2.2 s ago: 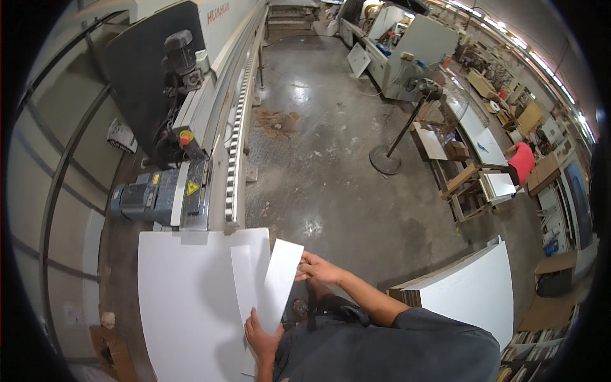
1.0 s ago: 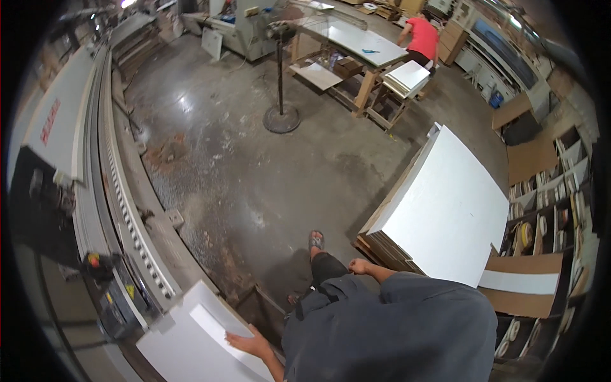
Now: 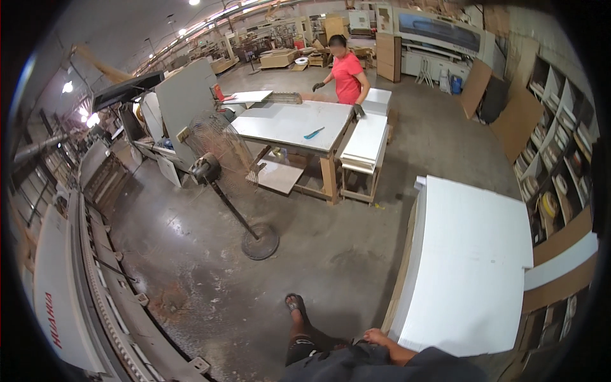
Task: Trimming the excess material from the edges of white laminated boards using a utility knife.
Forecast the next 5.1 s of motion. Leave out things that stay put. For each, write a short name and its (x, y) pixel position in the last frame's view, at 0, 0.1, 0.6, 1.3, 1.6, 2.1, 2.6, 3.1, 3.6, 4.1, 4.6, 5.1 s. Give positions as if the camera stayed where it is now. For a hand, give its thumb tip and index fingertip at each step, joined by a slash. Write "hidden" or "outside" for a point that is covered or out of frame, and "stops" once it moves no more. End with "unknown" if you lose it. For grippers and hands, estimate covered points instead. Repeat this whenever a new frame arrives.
left hand: (293, 361)/(291, 365) (292, 352)/(290, 356) (282, 268)/(278, 272) (284, 256)/(283, 256) (283, 235)/(281, 236) (291, 187)/(289, 190) (296, 175)/(294, 178) (293, 184)/(290, 186) (297, 183)/(293, 184) (295, 187)/(293, 190) (294, 192)/(291, 195) (294, 193)/(291, 196)
right hand: (363, 333)/(360, 335) (361, 328)/(358, 330) (374, 306)/(372, 308) (358, 272)/(360, 275) (369, 218)/(371, 223) (373, 166)/(376, 170) (372, 166)/(375, 173) (371, 167)/(372, 175) stops

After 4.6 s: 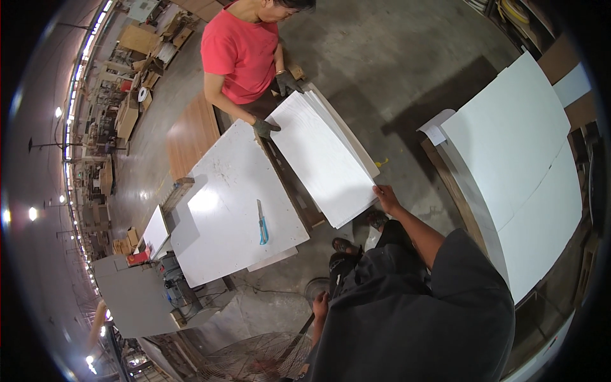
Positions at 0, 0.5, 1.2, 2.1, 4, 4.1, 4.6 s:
left hand: (327, 292)/(325, 290) (329, 293)/(327, 291) (329, 292)/(327, 290) (342, 294)/(340, 294) stops

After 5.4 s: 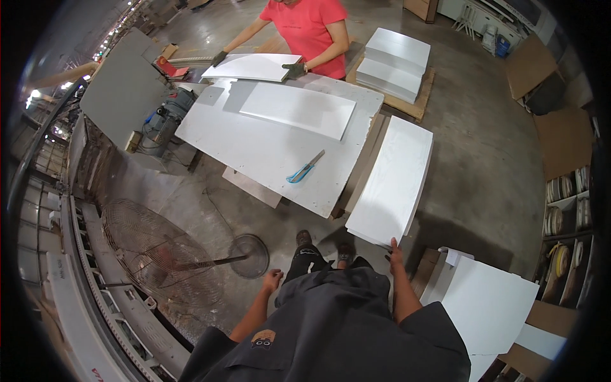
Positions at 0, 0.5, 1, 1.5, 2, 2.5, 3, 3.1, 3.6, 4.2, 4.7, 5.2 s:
left hand: (283, 271)/(280, 269) (280, 269)/(276, 266) (283, 227)/(297, 220) (201, 347)/(362, 306) (197, 357)/(389, 332) (202, 365)/(380, 342) (197, 342)/(364, 288) (201, 301)/(345, 230) (183, 364)/(276, 373) (172, 363)/(276, 368) (162, 374)/(259, 364) (174, 371)/outside

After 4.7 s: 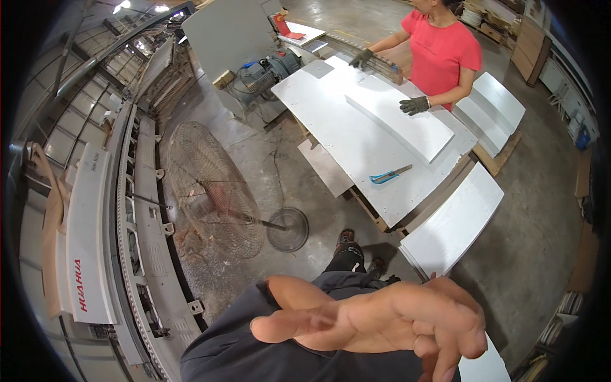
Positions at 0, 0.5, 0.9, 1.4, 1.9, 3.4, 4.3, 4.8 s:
left hand: (232, 323)/(463, 305) (238, 320)/(462, 327) (244, 316)/(455, 329) (348, 227)/(345, 219) (294, 293)/(293, 288) (329, 254)/(327, 253) (311, 251)/(310, 254) (427, 88)/(436, 86)
right hand: (434, 272)/(432, 275) (434, 272)/(432, 275) (434, 273)/(432, 276) (434, 273)/(428, 273) (426, 311)/(419, 314) (455, 281)/(452, 282) (439, 304)/(438, 303) (481, 117)/(477, 116)

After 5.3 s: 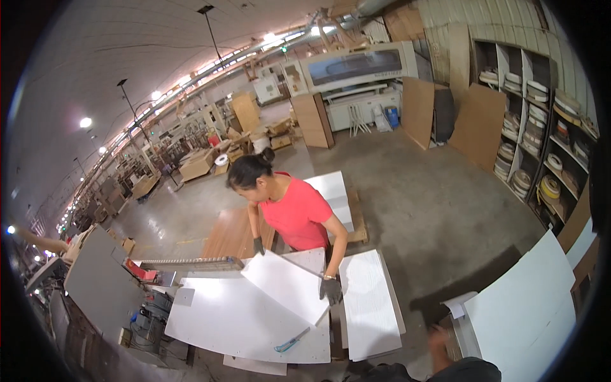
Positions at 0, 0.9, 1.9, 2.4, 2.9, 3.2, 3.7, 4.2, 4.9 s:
left hand: (301, 370)/(297, 369) (277, 349)/(275, 344) outside outside outside outside outside outside outside
right hand: (415, 336)/(415, 334) (378, 294)/(379, 292) (362, 346)/(361, 336) (387, 381)/(386, 379) outside/(397, 380) outside outside (400, 346)/(406, 338) (389, 319)/(400, 319)

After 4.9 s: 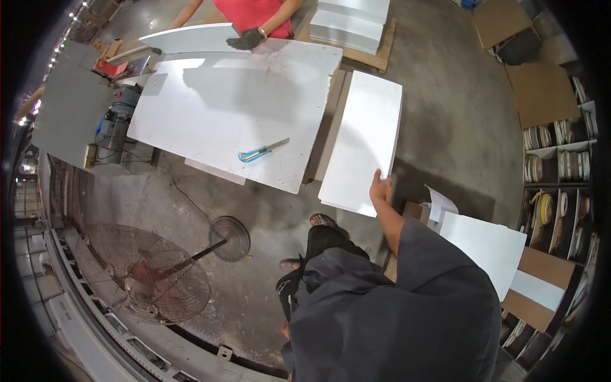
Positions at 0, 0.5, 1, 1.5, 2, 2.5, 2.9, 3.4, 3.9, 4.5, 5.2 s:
left hand: (287, 318)/(290, 320) (273, 298)/(273, 297) (296, 306)/(296, 305) (291, 294)/(290, 295) (306, 298)/(311, 298) (312, 309)/(316, 304) (305, 327)/(309, 322) (300, 343)/(306, 337) (315, 374)/(317, 370) outside outside
right hand: (377, 170)/(386, 178) (377, 172)/(388, 180) (384, 168)/(396, 180) (375, 159)/(382, 172) (226, 145)/(230, 135) (143, 197)/(150, 184) (174, 190)/(184, 190) (270, 285)/(271, 278) (237, 344)/(238, 340) (272, 364)/(272, 361) (293, 378)/(292, 376)

